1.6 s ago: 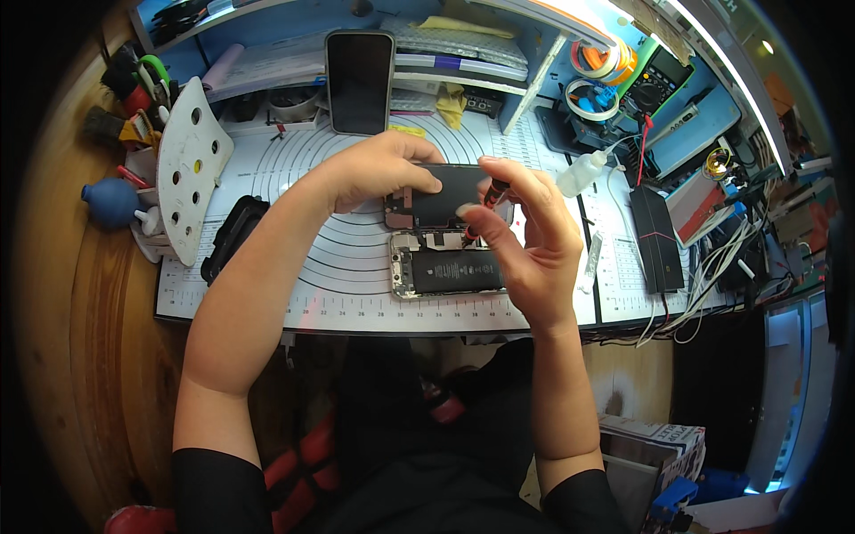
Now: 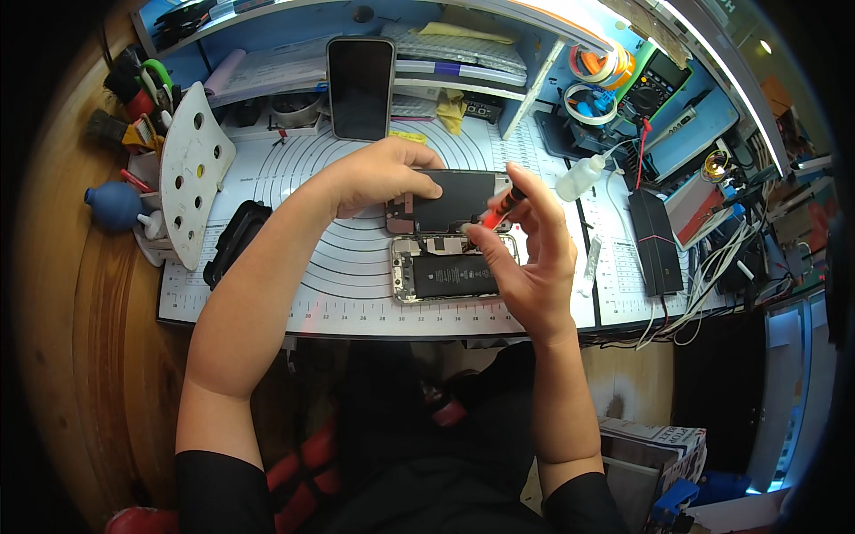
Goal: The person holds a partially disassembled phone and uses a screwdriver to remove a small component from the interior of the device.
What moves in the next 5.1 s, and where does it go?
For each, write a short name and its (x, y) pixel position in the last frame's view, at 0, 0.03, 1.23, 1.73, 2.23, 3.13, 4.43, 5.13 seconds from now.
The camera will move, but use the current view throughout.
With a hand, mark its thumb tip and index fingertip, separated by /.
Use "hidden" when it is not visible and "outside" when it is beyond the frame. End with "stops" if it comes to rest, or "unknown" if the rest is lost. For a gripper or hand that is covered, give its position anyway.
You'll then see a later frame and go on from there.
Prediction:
orange and black screwdriver: (496, 214) (498, 216) (611, 229) (514, 285) (509, 279) (501, 291) (603, 248) (553, 254)
right hand: (484, 226)/(504, 171) (483, 230)/(509, 172) (601, 222)/(603, 221) (513, 271)/(498, 244) (508, 265)/(488, 244) (506, 265)/(500, 252) (573, 235)/(557, 248) (532, 231)/(511, 257)

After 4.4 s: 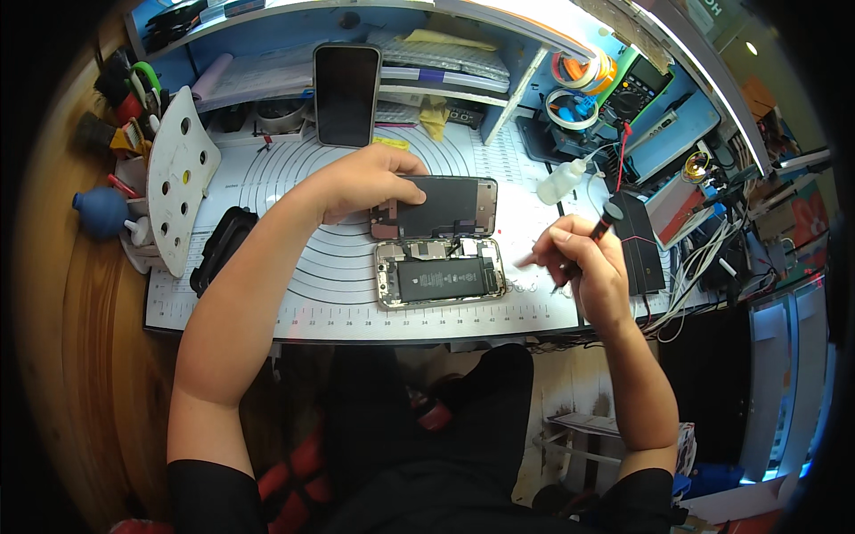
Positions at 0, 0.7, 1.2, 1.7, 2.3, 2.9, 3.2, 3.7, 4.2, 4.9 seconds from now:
orange and black screwdriver: (585, 250) (536, 256) (526, 236) (533, 237) (528, 233) (557, 225) (540, 221) (492, 210) (474, 210) (463, 208)
right hand: (555, 237)/(539, 250) (514, 234)/(494, 260) (507, 213)/(494, 238) (511, 218)/(496, 246) (508, 213)/(496, 241) (554, 194)/(522, 216) (517, 223)/(573, 159) (467, 221)/(526, 156) (458, 217)/(492, 155) (462, 203)/(468, 154)

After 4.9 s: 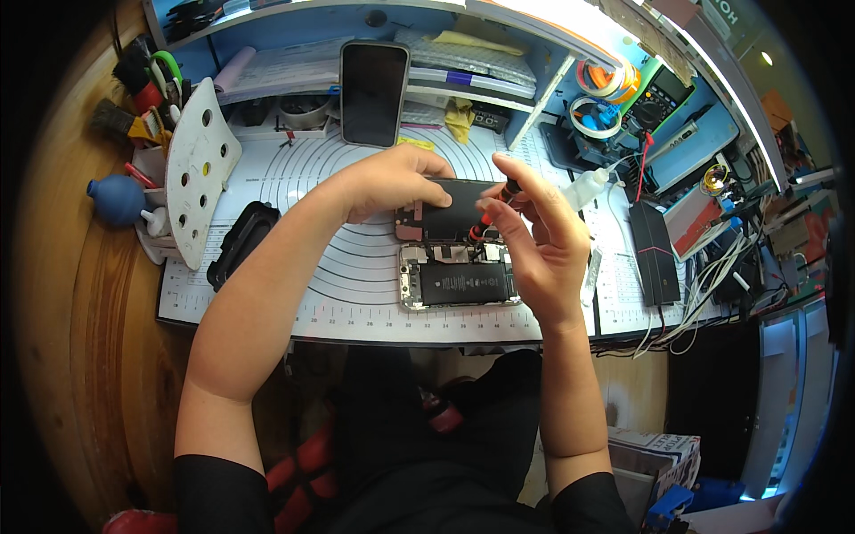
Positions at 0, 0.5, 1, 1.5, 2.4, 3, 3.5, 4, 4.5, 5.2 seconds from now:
orange and black screwdriver: (490, 214) (489, 213) (494, 213) (533, 221) (619, 251) (620, 257) (511, 227) (501, 227) stops
right hand: (490, 209)/(498, 160) (484, 214)/(493, 157) (481, 227)/(505, 157) (501, 236)/(564, 166) (611, 244)/(613, 242) (592, 252)/(617, 225) (482, 244)/(544, 181) (479, 244)/(526, 182) (472, 240)/(501, 181) (487, 236)/(506, 184)

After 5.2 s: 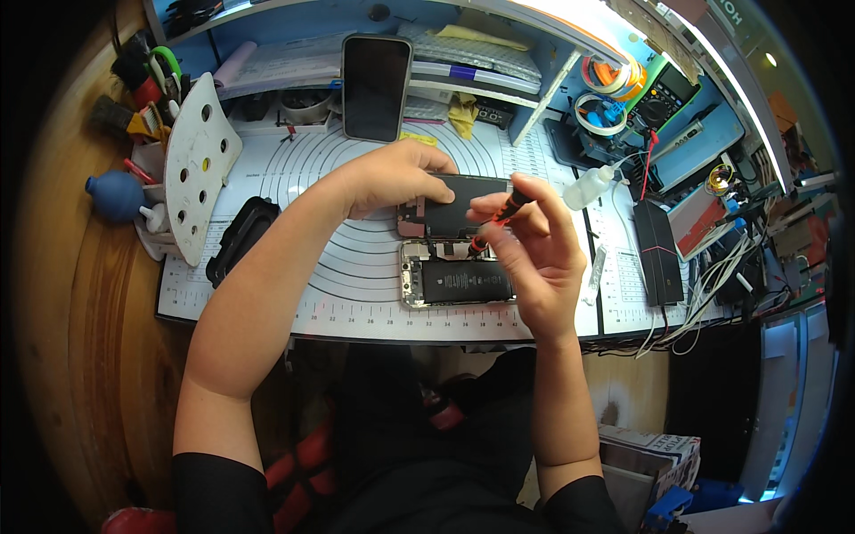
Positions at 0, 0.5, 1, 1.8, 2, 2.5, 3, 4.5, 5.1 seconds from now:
orange and black screwdriver: (496, 223) (494, 221) (494, 220) (505, 225) (571, 233) (616, 252) (631, 260) (508, 225) (480, 225)
right hand: (488, 232)/(507, 179) (479, 235)/(506, 176) (480, 234)/(511, 172) (480, 246)/(539, 175) (535, 242)/(593, 191) (612, 247)/(609, 242) (629, 252)/(623, 247) (491, 238)/(542, 177) (464, 236)/(483, 179)

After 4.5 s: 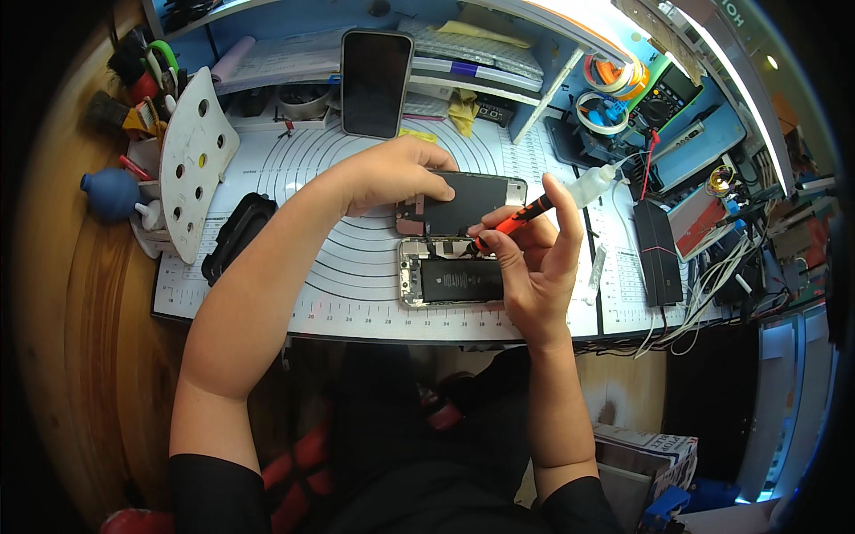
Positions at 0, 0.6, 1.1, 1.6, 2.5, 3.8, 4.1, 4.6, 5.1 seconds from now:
orange and black screwdriver: (509, 224) (481, 224) (481, 217) (481, 217) (489, 221) (621, 258) (625, 261) (510, 222) (488, 225)
right hand: (492, 237)/(545, 175) (465, 234)/(485, 177) (469, 224)/(484, 169) (473, 225)/(486, 166) (466, 244)/(501, 166) (615, 251)/(614, 246) (619, 252)/(627, 242) (484, 234)/(554, 170) (465, 238)/(525, 175)

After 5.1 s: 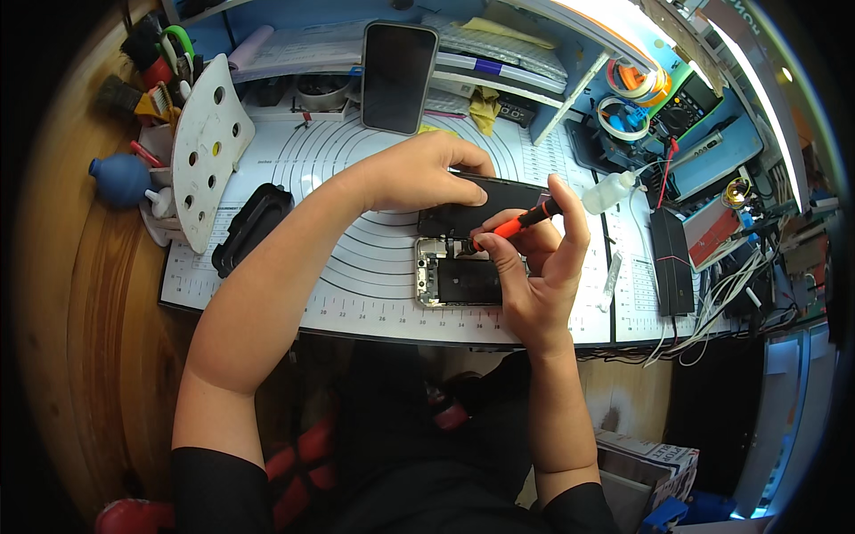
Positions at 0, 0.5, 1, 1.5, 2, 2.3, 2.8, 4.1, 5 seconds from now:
orange and black screwdriver: (509, 227) (483, 223) (481, 223) (476, 229) (476, 227) (483, 221) (487, 224) (629, 258) (547, 223)
phone display panel: (484, 207) (479, 210) (479, 212) (467, 219) (461, 218) (471, 213) (480, 209) stops
right hand: (484, 239)/(548, 178) (469, 231)/(495, 169) (475, 230)/(494, 170) (476, 229)/(485, 174) (467, 235)/(496, 170) (474, 225)/(491, 169) (470, 243)/(502, 176) (616, 253)/(623, 248) (517, 237)/(605, 181)

